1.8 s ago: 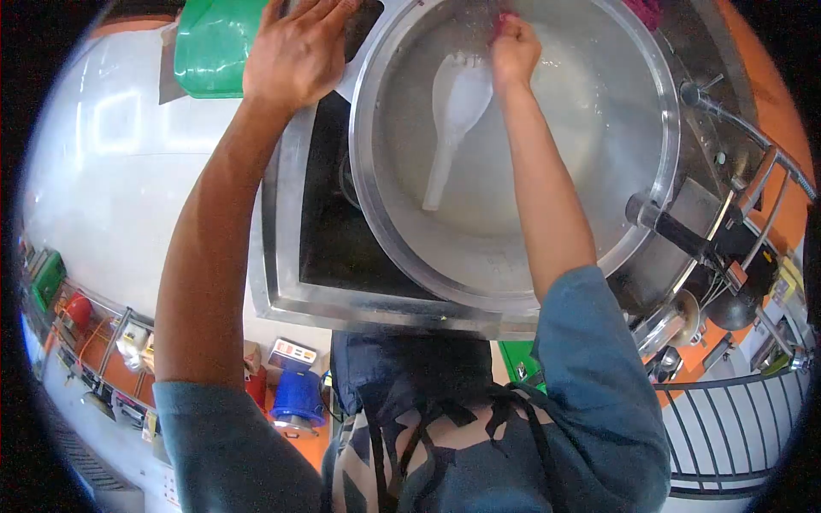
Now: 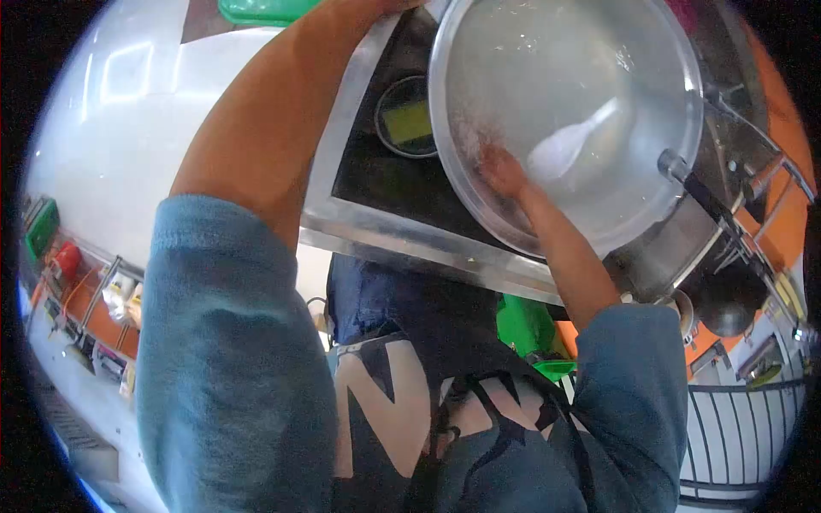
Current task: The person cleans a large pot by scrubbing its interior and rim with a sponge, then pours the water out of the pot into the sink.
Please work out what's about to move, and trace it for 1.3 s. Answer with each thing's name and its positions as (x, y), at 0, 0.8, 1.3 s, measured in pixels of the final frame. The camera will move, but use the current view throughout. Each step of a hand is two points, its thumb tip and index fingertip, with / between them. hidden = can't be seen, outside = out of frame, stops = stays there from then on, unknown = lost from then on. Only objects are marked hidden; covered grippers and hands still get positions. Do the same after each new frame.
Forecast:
red scouring sponge: (482, 151) (505, 58) (537, 57)
right hand: (482, 161)/(480, 143) (483, 45)/(489, 35) (485, 79)/(488, 69)

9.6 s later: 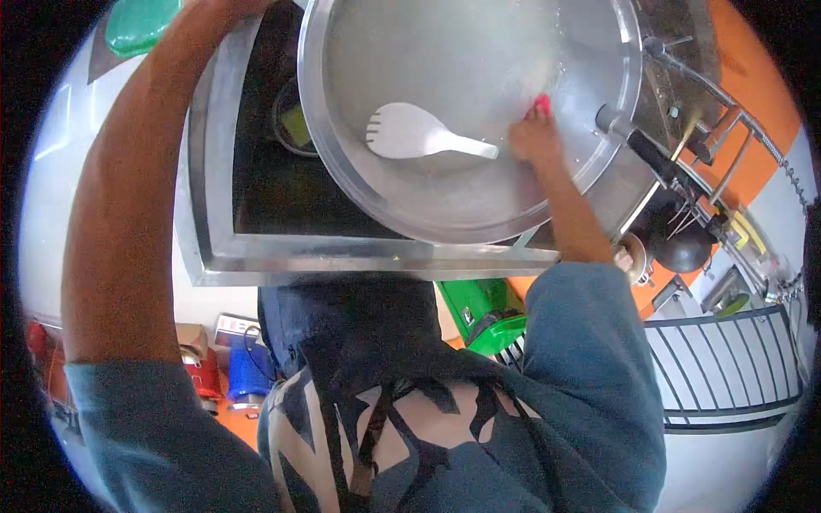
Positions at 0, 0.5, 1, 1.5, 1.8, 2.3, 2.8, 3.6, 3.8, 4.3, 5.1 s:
red scouring sponge: (541, 108) (543, 25) outside outside outside outside outside (382, 97) (406, 65) outside hidden
right hand: (519, 127)/(529, 112) (513, 38)/(524, 22) outside outside outside outside (353, 14)/outside (361, 109)/(354, 90) (361, 59)/(359, 42) outside (452, 128)/(462, 117)

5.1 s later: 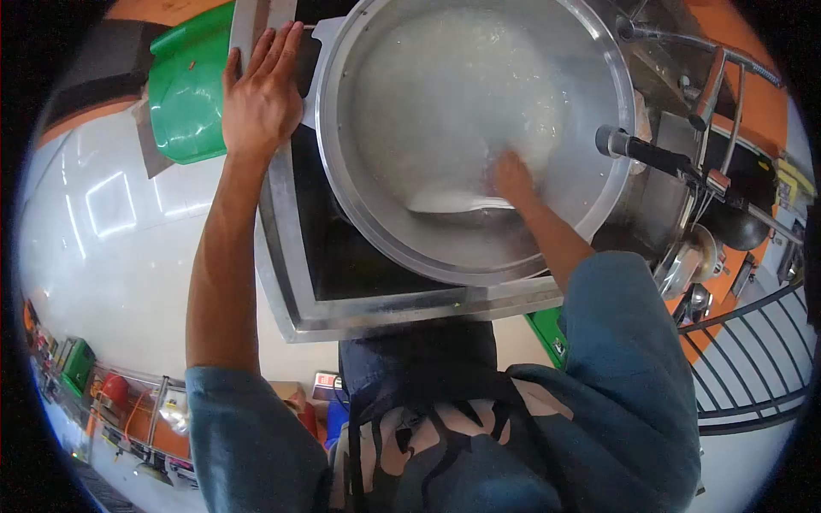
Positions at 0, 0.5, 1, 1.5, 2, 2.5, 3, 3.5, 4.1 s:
red scouring sponge: hidden hidden (455, 163) (502, 121) hidden hidden hidden hidden (497, 99)
right hand: (490, 174)/(496, 161) (398, 195)/(396, 177) (436, 174)/(436, 157) (483, 116)/(485, 101) (396, 155)/(390, 136) (472, 150)/(474, 135) (431, 83)/(437, 65) (397, 187)/(390, 163) (480, 119)/(477, 95)

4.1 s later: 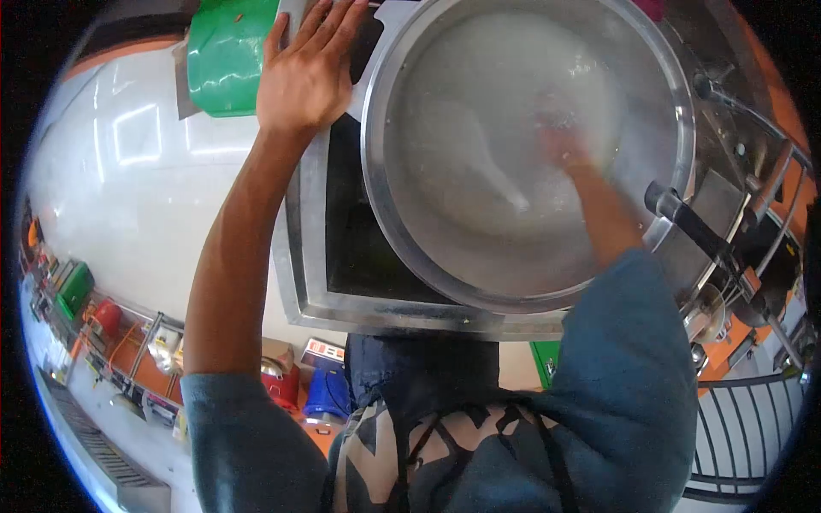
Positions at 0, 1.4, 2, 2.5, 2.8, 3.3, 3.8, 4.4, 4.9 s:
large metal pot: (529, 144) (529, 144) (529, 144) (529, 144) (529, 144) (529, 144) (529, 144) (559, 155) (567, 190)
red scouring sponge: (554, 118) hidden (513, 188) (516, 171) (569, 140) outside outside stops
white plastic rice paddle: (477, 151) (477, 151) (477, 151) (477, 151) (477, 151) (477, 151) (477, 151) (552, 125) (537, 155)
left hand: (342, 44)/outside (351, 43)/(348, 4) (347, 46)/(349, 0) (335, 46)/outside (337, 47)/outside (344, 48)/outside (337, 45)/outside (327, 40)/(315, 43) (348, 126)/(336, 133)
right hand: (532, 134)/(534, 109) (434, 225)/(434, 229) (520, 197)/(525, 189) (536, 176)/(545, 167) (576, 149)/(587, 141) outside (649, 286)/(644, 276) (664, 215)/(667, 219) (660, 218)/(672, 208)

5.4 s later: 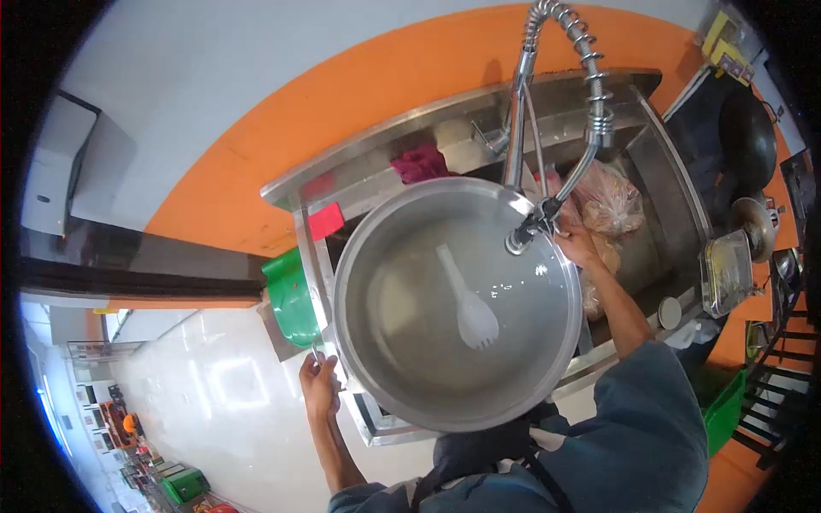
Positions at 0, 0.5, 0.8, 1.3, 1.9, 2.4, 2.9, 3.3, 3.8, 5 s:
large metal pot: (457, 304) (422, 327) (396, 349) (397, 355) (391, 379) (397, 367) (406, 354) (405, 349) (400, 362) (399, 391)
white plastic rice paddle: (470, 308) (422, 320) (399, 339) (416, 328) (433, 344) (453, 284) (468, 259) (479, 241) (479, 241) hidden
left hand: (332, 356)/(324, 357) (282, 390)/(273, 397) (257, 419)/(251, 421) (244, 429)/(238, 406) (231, 462)/(213, 430) (214, 434)/(208, 397) (240, 383)/(235, 341) (261, 282)/(293, 247) (301, 117)/(299, 137) (140, 483)/(153, 398)
right hand: (547, 233)/(558, 227) (516, 244)/(519, 239) (484, 260)/(486, 252) (484, 281)/(485, 272) (462, 281)/(471, 290) (458, 280)/(464, 289) (458, 284)/(454, 298) (452, 301)/(443, 316) (432, 316)/(410, 335) (491, 264)/(472, 281)

